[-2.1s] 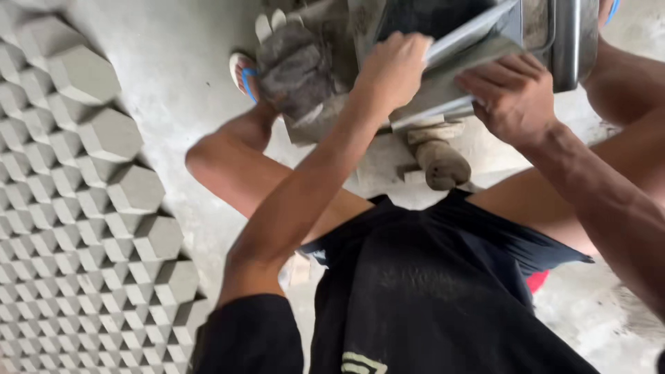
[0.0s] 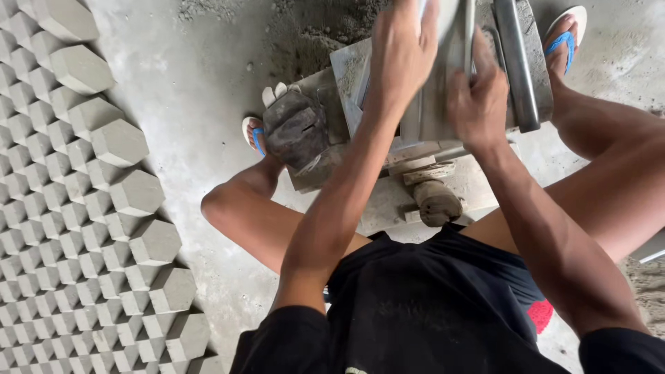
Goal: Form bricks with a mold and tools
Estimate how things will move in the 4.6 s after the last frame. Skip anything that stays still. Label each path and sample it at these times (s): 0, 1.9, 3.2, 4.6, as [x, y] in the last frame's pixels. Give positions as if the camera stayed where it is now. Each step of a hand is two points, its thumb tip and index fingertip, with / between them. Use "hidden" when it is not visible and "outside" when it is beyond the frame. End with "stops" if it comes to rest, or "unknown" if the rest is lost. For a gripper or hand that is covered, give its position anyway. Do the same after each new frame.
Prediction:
whitish flat plate: [434, 31] [411, 16] [363, 38] [324, 126]
gray metal plate with handle: [449, 83] [453, 77] [489, 71] [507, 46]
left hand: [431, 22]/outside [413, 11]/outside [341, 23]/[324, 9] [332, 129]/[319, 122]
right hand: [465, 67]/[467, 20] [475, 83]/[498, 22] [510, 72]/[527, 48] [488, 86]/[485, 49]

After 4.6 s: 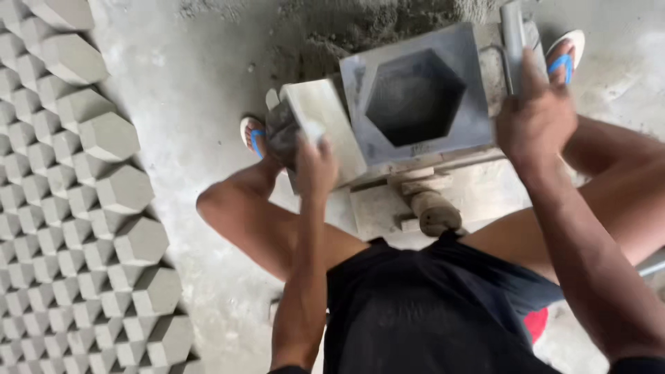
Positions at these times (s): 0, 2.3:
left hand: [335, 130]/[322, 122] [402, 33]/outside
right hand: [495, 96]/[494, 58] [432, 47]/[414, 14]

